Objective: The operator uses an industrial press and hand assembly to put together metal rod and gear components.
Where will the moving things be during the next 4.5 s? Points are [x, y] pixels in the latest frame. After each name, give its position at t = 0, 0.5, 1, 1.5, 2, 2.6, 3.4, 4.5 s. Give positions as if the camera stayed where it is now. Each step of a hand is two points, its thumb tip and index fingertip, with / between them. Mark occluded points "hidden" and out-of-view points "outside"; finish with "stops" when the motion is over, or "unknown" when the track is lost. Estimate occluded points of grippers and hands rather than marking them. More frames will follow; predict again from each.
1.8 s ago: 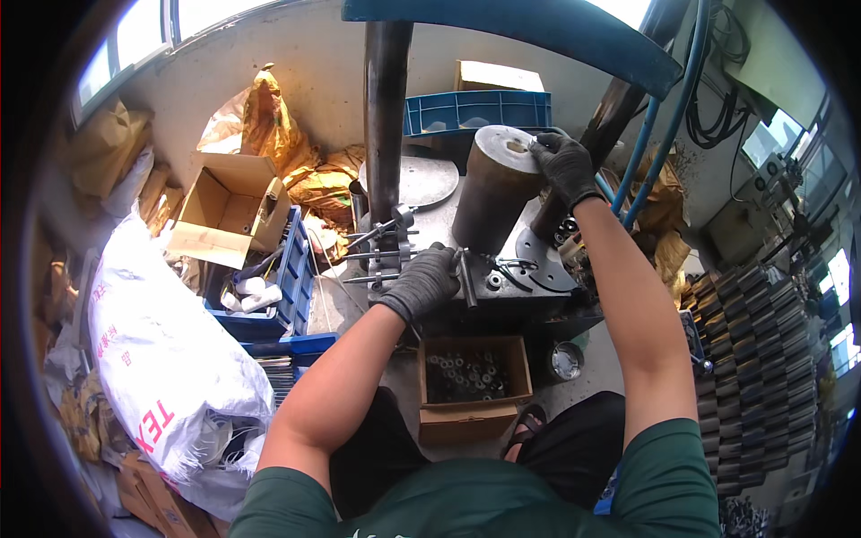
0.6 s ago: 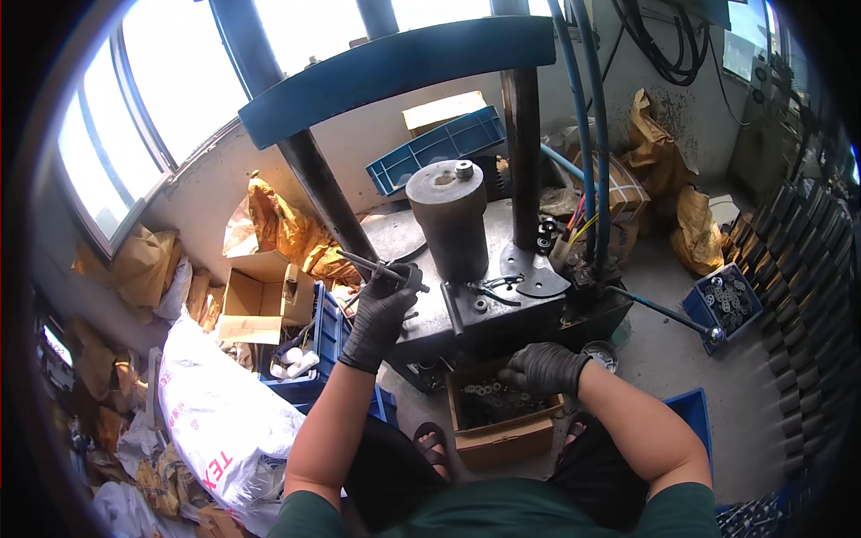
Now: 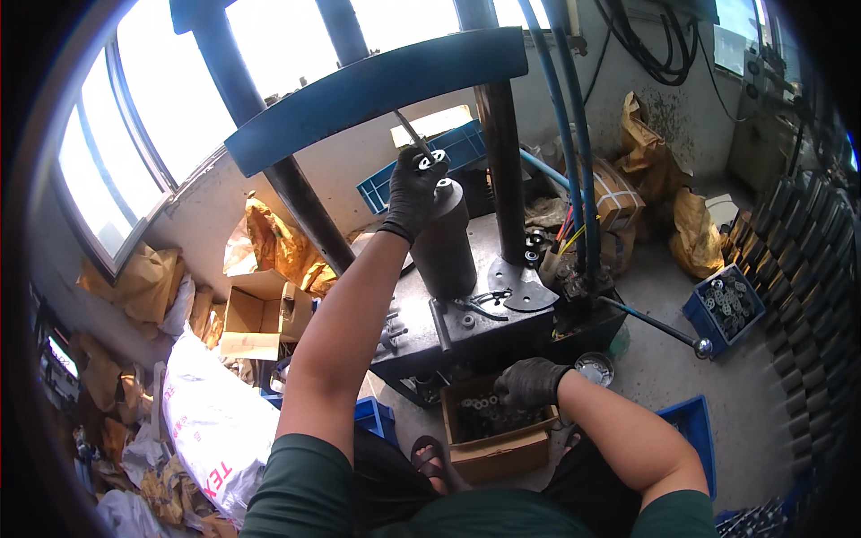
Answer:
press lever with ball knob: [655, 324] [655, 324] [655, 324] [635, 325] [640, 340] [636, 328] stops
right hand: [505, 402]/[504, 396] [511, 425]/[508, 418] [562, 382]/[553, 364] [662, 374]/[663, 367] [661, 390]/[666, 389] [666, 376]/[660, 367] [661, 386]/[654, 374] [666, 375]/[658, 362]

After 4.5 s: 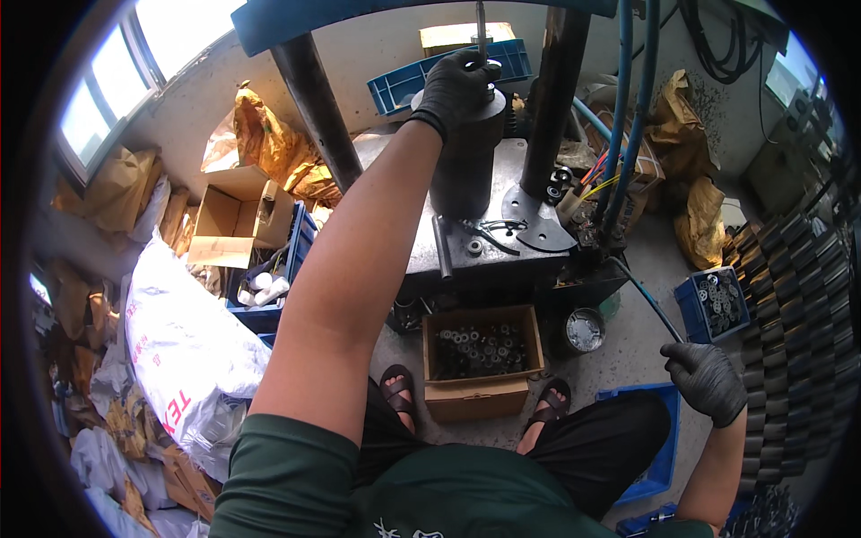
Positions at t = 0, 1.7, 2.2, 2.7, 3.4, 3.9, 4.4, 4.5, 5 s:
metal rod with gear: [482, 58] [484, 42] [507, 331] [518, 364] [475, 294] [493, 322] [628, 296] [665, 302] [753, 483]
press lever with ball knob: [652, 304] [667, 223] [675, 297] stops
left hand: [500, 72]/[487, 62] [498, 86]/[488, 67] [509, 323]/[523, 283] [502, 362]/[527, 337] [480, 300]/[483, 271] [492, 330]/[502, 311] [464, 314]/[487, 295] [458, 316]/[481, 299] [453, 355]/[483, 342]
right hand: [677, 360]/[671, 343] [705, 133]/[708, 129] [644, 338]/[651, 316] [534, 304]/[501, 327] [548, 316]/[527, 311] [498, 327]/[490, 319] [630, 302]/[627, 300] [674, 312]/[671, 308] [751, 482]/[757, 482]

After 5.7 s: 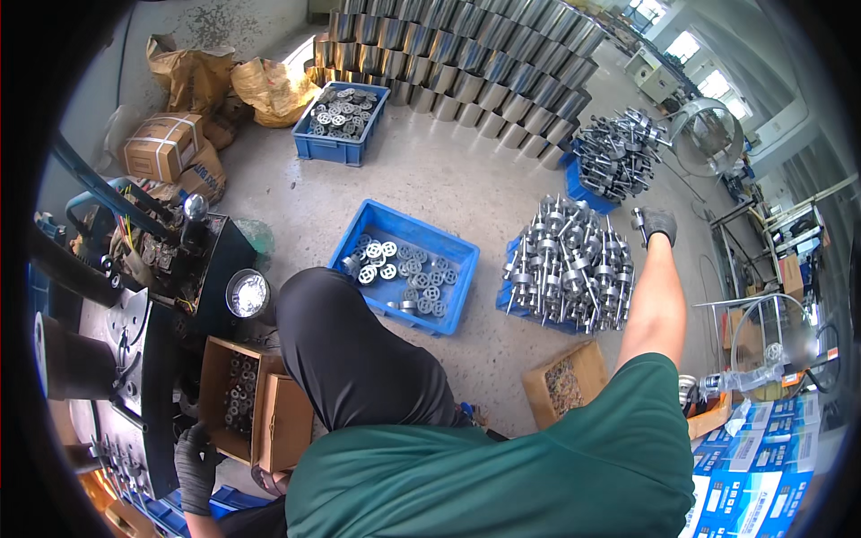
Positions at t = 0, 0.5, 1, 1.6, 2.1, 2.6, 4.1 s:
metal rod with gear: [639, 221] [626, 252] hidden hidden hidden hidden hidden
metal rod with gear: [108, 453] [108, 453] [108, 453] [108, 453] [107, 439] [107, 429] [134, 427]
left hand: [208, 449]/[202, 426] [218, 444]/[214, 424] [221, 437]/[215, 415] [150, 432]/[139, 418] [117, 465]/[117, 460] [110, 450]/[106, 443] [113, 418]/[118, 414]
right hand: [647, 209]/[648, 219] [635, 244]/[636, 246] [624, 229]/[631, 231] [307, 213]/[302, 215] [240, 363]/[237, 356] [226, 367]/[227, 363] [146, 364]/[141, 355]

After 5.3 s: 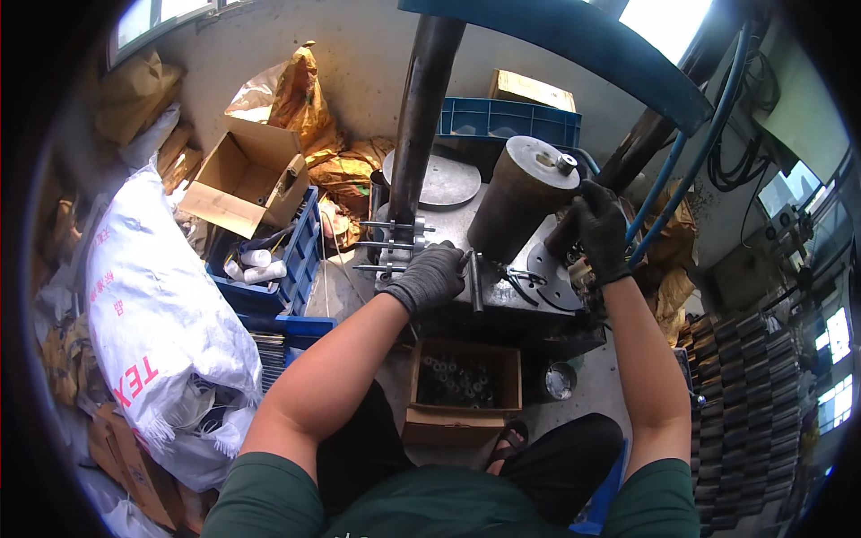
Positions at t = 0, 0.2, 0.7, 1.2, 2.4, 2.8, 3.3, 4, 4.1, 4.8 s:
metal rod with gear: [464, 260] [459, 269] [448, 270] [491, 193] [576, 130] stops
press lever with ball knob: [686, 386] [686, 386] [686, 386] [686, 386] [686, 386] [686, 386] [686, 386] [642, 369] [640, 369] [677, 343]
left hand: [457, 274]/[453, 267] [457, 279]/[453, 275] [453, 281]/[450, 270] [488, 226]/[493, 218] [580, 146]/[573, 122] [579, 147]/[569, 122] [573, 152]/[565, 120] [579, 152]/[572, 123] [576, 149]/[569, 120] [582, 151]/[567, 135]
right hand: [578, 199]/[583, 184] [530, 326]/[537, 322] [508, 378]/[506, 367] [507, 389]/[500, 378] [510, 405]/[493, 389] [505, 407]/[502, 394] [589, 387]/[587, 363] [644, 426]/[645, 424] [642, 427]/[644, 426] [718, 315]/[722, 304]

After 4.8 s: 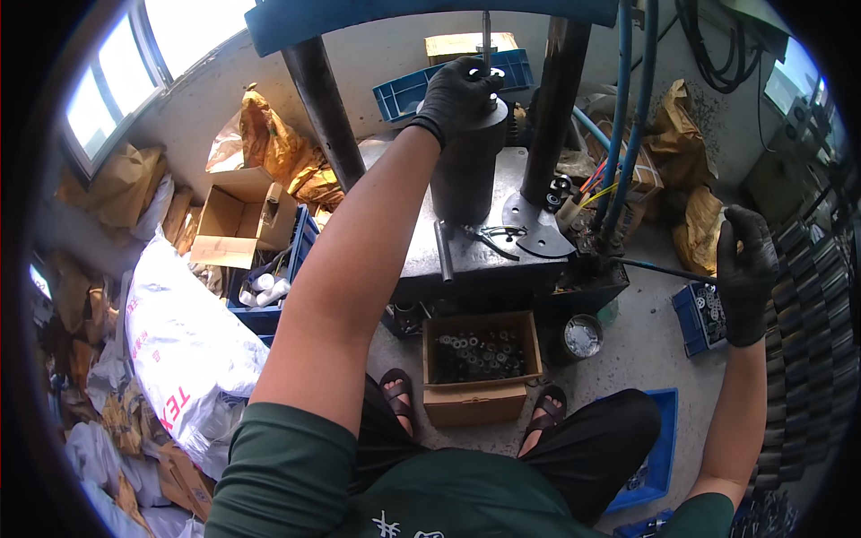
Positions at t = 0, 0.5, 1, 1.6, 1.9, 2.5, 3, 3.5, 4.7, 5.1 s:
metal rod with gear: [487, 67] [482, 66] [491, 70] [490, 70] [486, 69] [490, 70] [497, 234] [516, 339] [484, 291] [499, 300]
press lever with ball knob: [673, 272] [652, 293] [647, 302] [647, 306] [652, 298] [668, 229] [647, 280] [672, 301] stops
left hand: [505, 83]/[488, 75] [499, 80]/[482, 74] [505, 81]/[488, 74] [504, 82]/[487, 75] [502, 80]/[488, 73] [500, 88]/[490, 70] [510, 264]/[499, 224] [508, 325]/[537, 295] [484, 299]/[489, 270] [484, 308]/[493, 283]
right hand: [725, 225]/[727, 210] [689, 314]/[688, 294] [674, 353]/[670, 336] [672, 367]/[664, 354] [693, 323]/[691, 307] [701, 142]/[702, 123] [686, 278]/[686, 250] [541, 287]/[509, 291] [524, 300]/[508, 295] [503, 306]/[499, 296]

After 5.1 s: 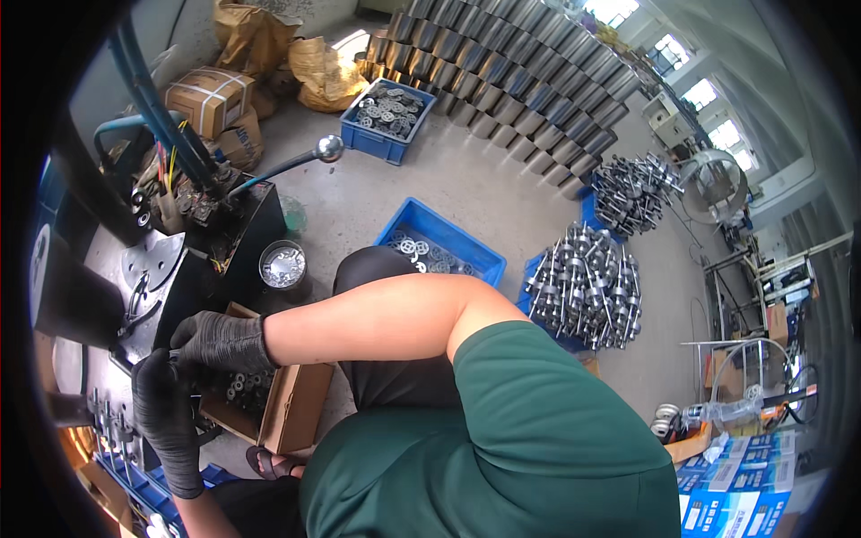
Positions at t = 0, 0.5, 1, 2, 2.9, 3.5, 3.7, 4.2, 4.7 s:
metal rod with gear: [175, 356] [259, 212] [529, 156] [623, 270] hidden hidden hidden hidden hidden
metal rod with gear: [122, 453] [122, 453] [122, 453] [122, 453] [122, 453] [128, 428] [122, 433] [110, 435] [114, 423]
left hand: [178, 374]/[159, 352] [208, 382]/[204, 356] [211, 397]/[207, 368] [227, 409]/[220, 378] [134, 407]/[121, 392] [131, 451]/[136, 451] [114, 448]/[118, 446] [116, 412]/[114, 417] [102, 385]/[102, 391]
right hand: [176, 362]/[173, 353] [267, 210]/[273, 197] [534, 152]/[536, 150] [625, 262]/[630, 265] [363, 194]/[359, 182] [270, 320]/[261, 312] [259, 324]/[251, 318] [264, 312]/[255, 310] [253, 331]/[244, 324]

